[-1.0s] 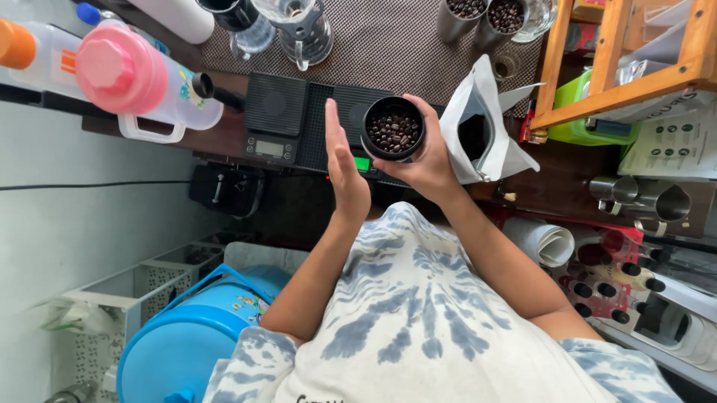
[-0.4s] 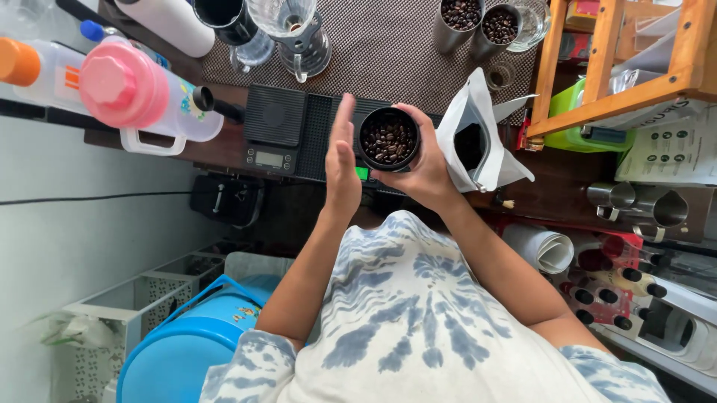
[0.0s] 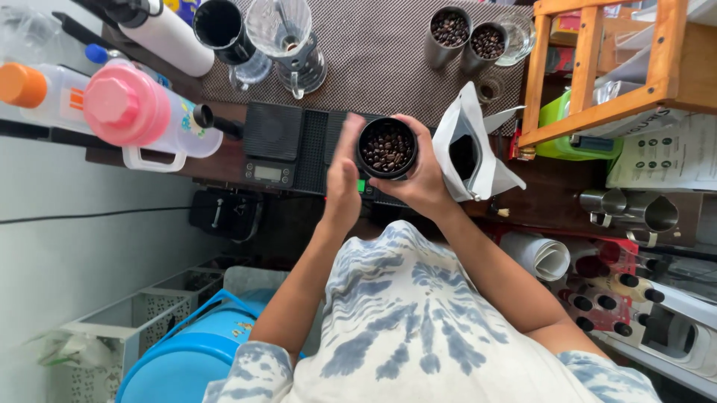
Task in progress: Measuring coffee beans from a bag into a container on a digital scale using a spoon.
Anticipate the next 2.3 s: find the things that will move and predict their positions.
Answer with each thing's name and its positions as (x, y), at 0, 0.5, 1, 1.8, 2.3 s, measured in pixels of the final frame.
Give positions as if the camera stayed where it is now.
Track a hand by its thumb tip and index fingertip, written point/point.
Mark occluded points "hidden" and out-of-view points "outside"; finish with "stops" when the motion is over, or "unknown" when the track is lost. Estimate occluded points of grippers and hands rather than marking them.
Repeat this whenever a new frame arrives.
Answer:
black cup of coffee beans: (387, 148) (382, 152) (385, 146) (377, 149) (369, 151)
left hand: (352, 165)/(358, 120) (344, 163)/(359, 119) (311, 146)/(327, 103) (306, 160)/(303, 122) (344, 145)/(353, 123)

